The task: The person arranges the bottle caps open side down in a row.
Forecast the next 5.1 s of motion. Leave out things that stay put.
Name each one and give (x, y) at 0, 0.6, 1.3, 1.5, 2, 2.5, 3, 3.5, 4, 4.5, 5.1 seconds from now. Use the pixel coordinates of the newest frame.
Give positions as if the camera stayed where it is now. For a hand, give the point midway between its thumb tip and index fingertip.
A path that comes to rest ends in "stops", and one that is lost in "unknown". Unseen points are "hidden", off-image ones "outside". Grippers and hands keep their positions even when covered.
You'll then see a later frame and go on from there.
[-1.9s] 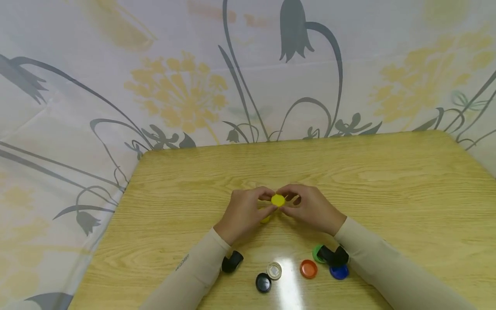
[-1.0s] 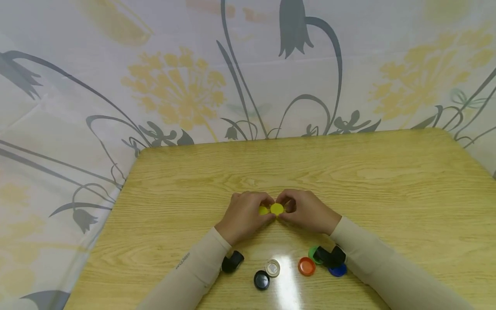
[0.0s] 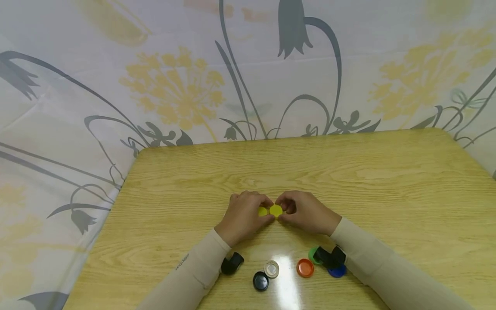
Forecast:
green bottle cap: (315, 256) (315, 256) (315, 256) (320, 252) (318, 251) (314, 248) (313, 240) (313, 233) (311, 225) (302, 217) (298, 202)
left hand: (276, 211) (286, 214) (312, 245) (313, 248) (312, 249) (310, 247) (311, 239) (315, 230) (312, 225) (302, 219) (296, 204)
right hand: (280, 211) (299, 220) (321, 243) (320, 248) (316, 252) (313, 249) (313, 241) (314, 234) (317, 221) (308, 216) (299, 204)

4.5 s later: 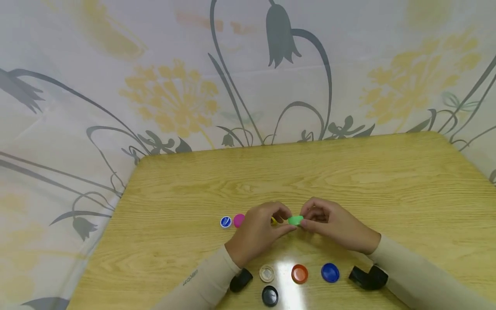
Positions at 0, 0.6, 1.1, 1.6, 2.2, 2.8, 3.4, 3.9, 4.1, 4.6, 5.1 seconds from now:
green bottle cap: (295, 220) (291, 206) (288, 206) (285, 212) (285, 215) stops
left hand: (296, 223) (289, 208) (289, 206) (288, 211) (288, 214) (287, 214) (287, 212) (291, 231) (290, 247) (290, 273) (293, 271)
right hand: (301, 219) (293, 208) (289, 208) (288, 212) (289, 216) (290, 216) (294, 212) (297, 238) (300, 254) (299, 272) (299, 270)

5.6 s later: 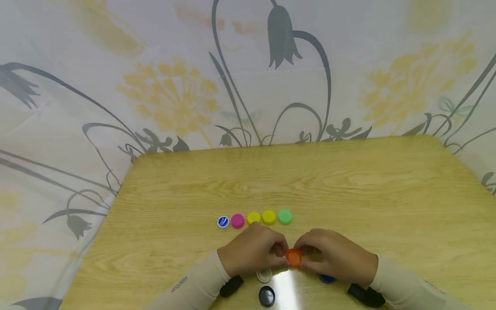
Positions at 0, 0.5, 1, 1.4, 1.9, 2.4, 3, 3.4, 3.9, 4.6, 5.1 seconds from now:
orange bottle cap: (293, 257) (294, 234) (293, 230) (295, 230) (295, 227) (299, 220) (302, 209) (301, 210) (302, 214) stops
left hand: (290, 258) (295, 234) (292, 224) (295, 229) (294, 229) (298, 221) (302, 208) (303, 209) (305, 213) stops
right hand: (296, 259) (298, 236) (298, 231) (300, 228) (299, 228) (301, 219) (302, 210) (303, 211) (304, 215) stops

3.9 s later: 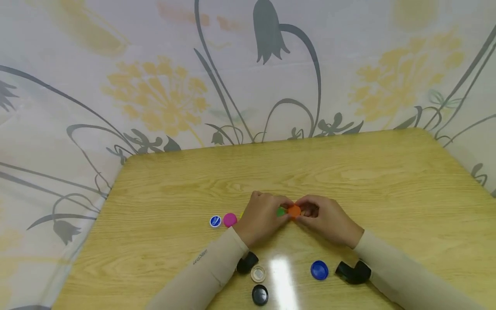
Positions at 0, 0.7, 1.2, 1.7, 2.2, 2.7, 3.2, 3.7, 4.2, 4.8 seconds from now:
blue bottle cap: (319, 270) (319, 270) (319, 270) (319, 270) (318, 269) (314, 264) (309, 245) (306, 234) (307, 234) (307, 229)
left hand: (297, 210) (295, 211) (295, 212) (295, 209) (301, 249) (302, 257) (306, 245) (304, 237) (304, 236) (305, 228)
right hand: (296, 212) (297, 212) (299, 211) (313, 255) (319, 269) (316, 265) (311, 245) (308, 236) (310, 230) (309, 228)

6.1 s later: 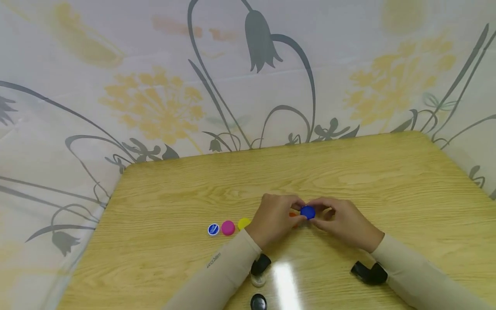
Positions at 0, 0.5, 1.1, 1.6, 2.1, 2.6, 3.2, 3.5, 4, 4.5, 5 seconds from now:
cream white bottle cap: (258, 280) (258, 280) (258, 280) (258, 280) (258, 280) (258, 280) (258, 280) (258, 285) (258, 283) (257, 280) (258, 268)
left hand: (309, 212) (309, 216) (308, 217) (306, 213) (282, 227) (260, 262) (256, 277) (257, 278) (260, 277) (260, 276) (262, 265)
right hand: (309, 213) (308, 219) (308, 218) (308, 216) (284, 245) (264, 271) (264, 280) (264, 281) (264, 281) (264, 277) (264, 265)

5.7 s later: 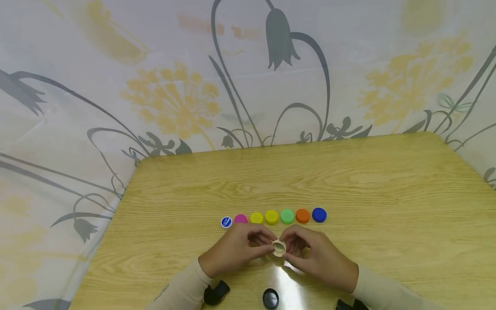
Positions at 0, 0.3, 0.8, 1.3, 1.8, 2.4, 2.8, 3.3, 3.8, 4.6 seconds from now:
cream white bottle cap: (279, 248) (279, 246) (279, 245) (295, 235) (325, 215) (336, 213) stops
left hand: (277, 245) (277, 245) (278, 247) (294, 235) (323, 217) (335, 213) (336, 215) (334, 214) (319, 197) (269, 271)
right hand: (282, 249) (284, 247) (283, 245) (297, 236) (326, 218) (336, 213) (336, 214) (335, 215) (334, 212) (283, 266)

